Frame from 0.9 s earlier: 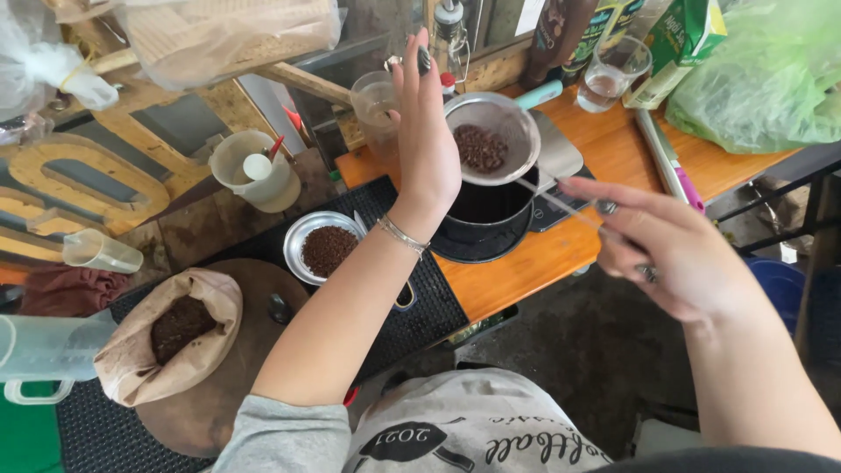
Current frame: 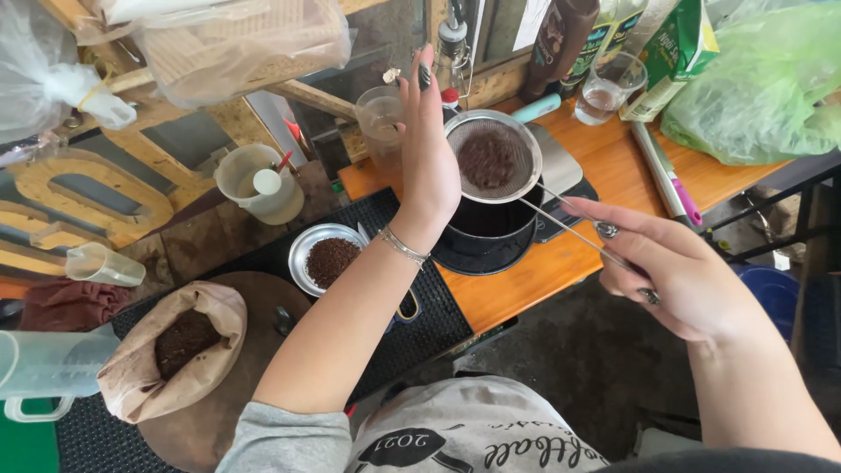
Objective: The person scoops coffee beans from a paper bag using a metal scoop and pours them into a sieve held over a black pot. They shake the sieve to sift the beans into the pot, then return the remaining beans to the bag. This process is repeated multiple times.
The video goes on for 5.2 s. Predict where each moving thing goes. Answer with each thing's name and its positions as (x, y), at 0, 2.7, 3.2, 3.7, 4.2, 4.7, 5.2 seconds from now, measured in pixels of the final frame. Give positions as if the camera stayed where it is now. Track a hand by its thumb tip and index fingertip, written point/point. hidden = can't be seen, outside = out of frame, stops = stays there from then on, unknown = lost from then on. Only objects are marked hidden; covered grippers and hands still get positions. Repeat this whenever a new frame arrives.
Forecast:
metal mesh sieve: (491, 158) hidden hidden (691, 217) (363, 245) (329, 234) (282, 261)
black pot: (489, 217) (528, 212) (478, 180) (472, 193) stops
left hand: (427, 82)/(431, 41) (512, 269)/(496, 248) (474, 242)/(419, 188) (471, 261)/(418, 198) outside/(424, 460) outside outside

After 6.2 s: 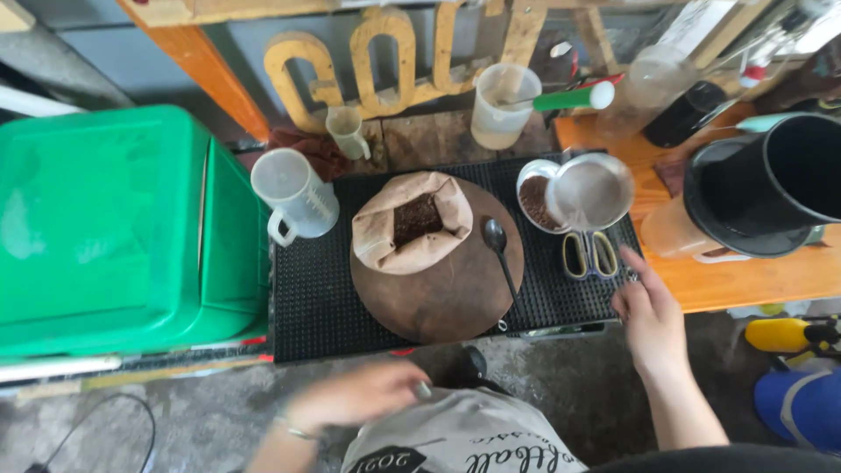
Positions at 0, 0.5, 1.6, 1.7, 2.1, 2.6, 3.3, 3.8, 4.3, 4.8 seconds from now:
metal mesh sieve: (590, 192) (454, 280) (461, 277) stops
black spoon: (503, 260) (503, 260) (503, 260) (503, 260) (514, 245) (450, 217) (443, 216) (443, 226) (440, 219) (442, 218)
left hand: (414, 396)/(429, 385) (367, 243)/(358, 250) (363, 228)/(364, 220) (364, 228)/(363, 224) (364, 223)/(363, 213) (367, 219)/(365, 207) (362, 208)/(362, 201) (363, 194)/(357, 179) (349, 248)/(337, 247) (543, 350)/(517, 335)
right hand: (631, 287)/(623, 251) (535, 313)/(523, 298) (517, 282)/(517, 290) (511, 284)/(517, 292) (524, 281)/(525, 279) (491, 233)/(483, 225) (460, 218)/(461, 218) (454, 223)/(452, 219) (466, 221)/(462, 224) (473, 217)/(477, 228)

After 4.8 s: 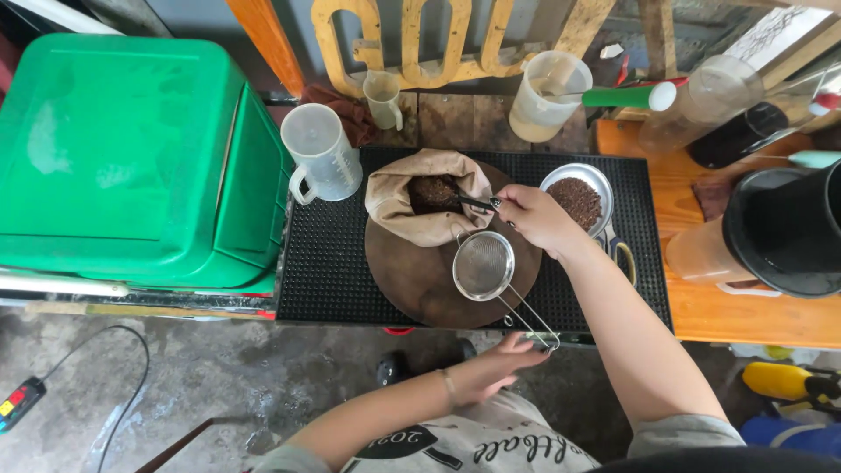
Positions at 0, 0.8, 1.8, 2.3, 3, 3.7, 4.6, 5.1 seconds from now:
metal mesh sieve: (484, 265) (475, 266) (545, 199) outside outside outside outside outside
black spoon: (469, 201) (475, 197) (580, 178) outside outside (545, 296) (455, 245) (455, 245)
left hand: (550, 351)/(522, 332) (525, 326)/(545, 341) (501, 276)/(524, 263) outside outside outside outside outside
right hand: (500, 206)/(503, 218) (514, 203)/(510, 212) (645, 200)/(636, 210) outside outside (585, 343)/(571, 340) outside outside

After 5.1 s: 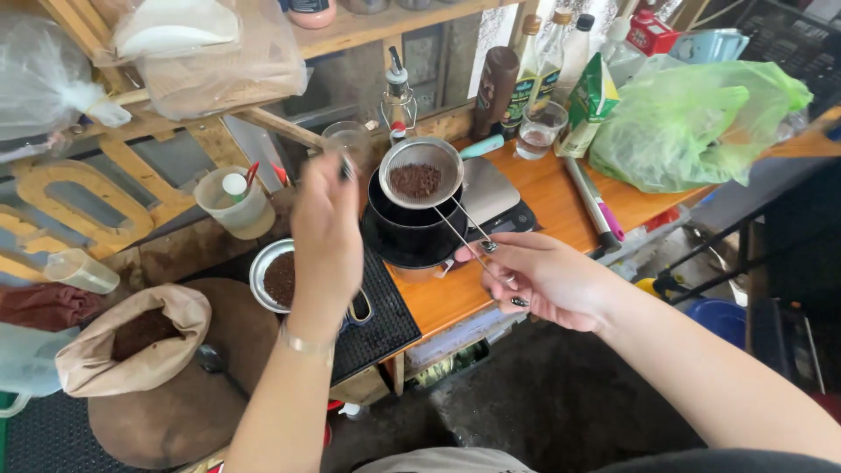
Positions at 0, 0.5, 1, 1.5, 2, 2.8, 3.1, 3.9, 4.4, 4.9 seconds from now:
metal mesh sieve: (422, 172) (416, 197) (411, 169) (419, 168) (417, 170) (418, 172) (419, 176) (421, 169) (421, 171) (418, 176)
left hand: (350, 173)/(347, 158) (372, 118)/(358, 70) (354, 114)/(356, 56) (372, 119)/(378, 71) (377, 121)/(382, 73) (384, 125)/(388, 82) (386, 126)/(391, 83) (389, 127)/(389, 83) (384, 123)/(392, 80) (386, 121)/(389, 79)
right hand: (487, 250)/(466, 257) (502, 237)/(474, 221) (491, 241)/(474, 217) (497, 233)/(479, 216) (503, 230)/(481, 211) (502, 232)/(482, 214) (505, 232)/(482, 214) (509, 232)/(488, 209) (505, 228)/(486, 212) (500, 237)/(482, 221)

